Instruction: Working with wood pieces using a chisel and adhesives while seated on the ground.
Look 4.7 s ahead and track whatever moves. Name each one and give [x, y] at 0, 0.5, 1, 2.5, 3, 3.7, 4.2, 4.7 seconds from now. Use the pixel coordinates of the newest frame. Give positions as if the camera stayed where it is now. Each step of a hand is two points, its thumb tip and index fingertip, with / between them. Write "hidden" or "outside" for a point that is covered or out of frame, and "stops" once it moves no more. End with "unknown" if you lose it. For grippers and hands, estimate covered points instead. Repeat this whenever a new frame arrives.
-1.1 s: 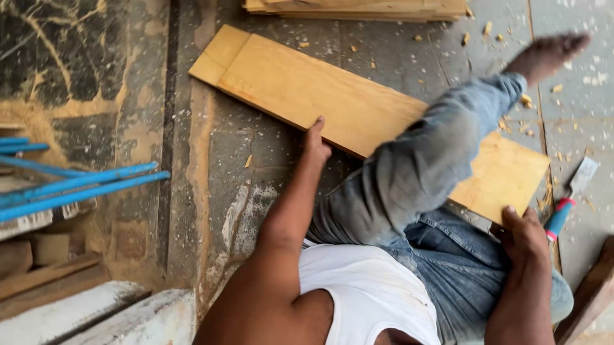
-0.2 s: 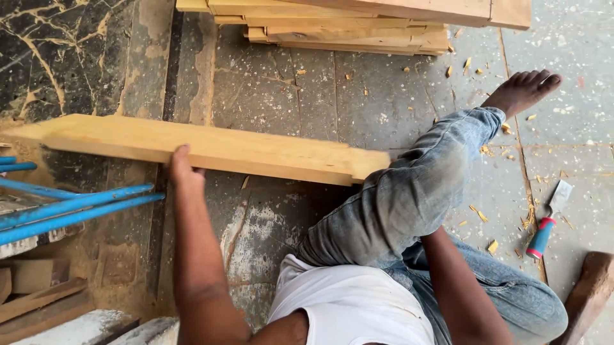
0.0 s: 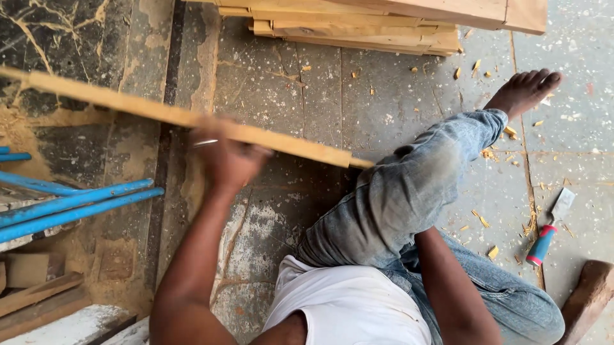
yellow wooden plank: [182, 116] [211, 88] [227, 91] [150, 50] [150, 58] stops
reddish-brown wooden plank: [436, 10] [436, 10] [436, 10] [436, 10] [436, 10] outside [335, 44] [290, 148]
left hand: [247, 145]/[222, 120] [320, 92]/[299, 74] [319, 88]/[300, 78] [263, 79]/[262, 58] [353, 53]/[346, 51] [380, 50]/[382, 52] [324, 73]/[334, 73] [251, 106]/[252, 96]
right hand: [429, 189]/[439, 173] [467, 188]/[467, 184] [454, 237]/[457, 232] [446, 225]/[452, 221] [440, 228]/[445, 227] [464, 200]/[465, 195] [497, 183]/[501, 169] [524, 171]/[503, 158]

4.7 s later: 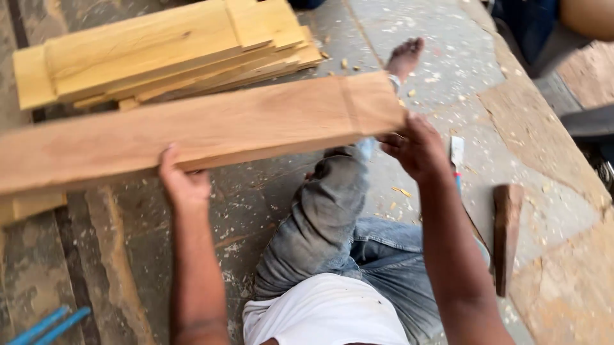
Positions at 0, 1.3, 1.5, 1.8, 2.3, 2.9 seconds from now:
reddish-brown wooden plank: [187, 130] [241, 168] [286, 152] [310, 124] [311, 126] [293, 135]
left hand: [175, 148]/[173, 141] [241, 162]/[242, 167] [265, 159]/[264, 164] [250, 146]/[255, 153] [257, 151]/[257, 153] [250, 147]/[252, 150]
right hand: [414, 115]/[397, 112] [389, 176]/[386, 181] [380, 166]/[378, 172] [382, 164]/[380, 168] [379, 170]/[374, 173] [392, 202]/[405, 195]

